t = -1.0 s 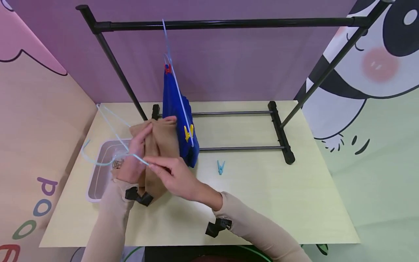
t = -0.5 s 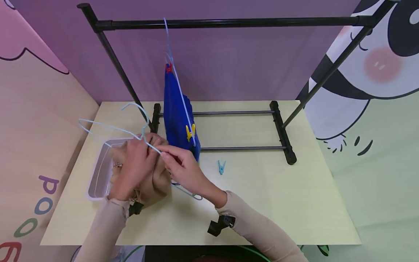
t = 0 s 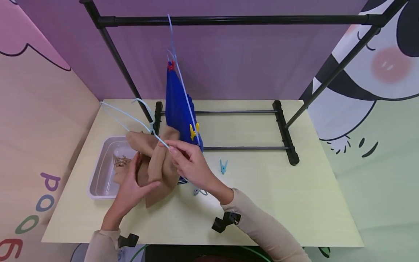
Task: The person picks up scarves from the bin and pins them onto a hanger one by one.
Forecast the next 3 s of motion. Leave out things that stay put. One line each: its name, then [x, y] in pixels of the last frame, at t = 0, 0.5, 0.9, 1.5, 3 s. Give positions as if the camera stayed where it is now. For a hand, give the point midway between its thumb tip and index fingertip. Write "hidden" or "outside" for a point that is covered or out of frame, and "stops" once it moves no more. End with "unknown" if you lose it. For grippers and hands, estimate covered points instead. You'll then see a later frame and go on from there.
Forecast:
light blue wire hanger: [153, 132] [145, 122] [146, 117] [117, 138] [146, 110]
tan fringed scarf: [156, 164] [156, 156] [148, 150] [152, 153] [160, 167]
left hand: [160, 163] [168, 154] [156, 147] [169, 132] [214, 182]
right hand: [175, 147] [171, 143] [173, 137] [151, 154] [173, 126]

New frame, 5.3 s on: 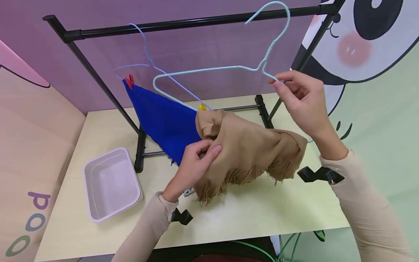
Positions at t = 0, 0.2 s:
light blue wire hanger: [261, 68] [276, 61]
left hand: [228, 151] [238, 155]
right hand: [279, 86] [290, 81]

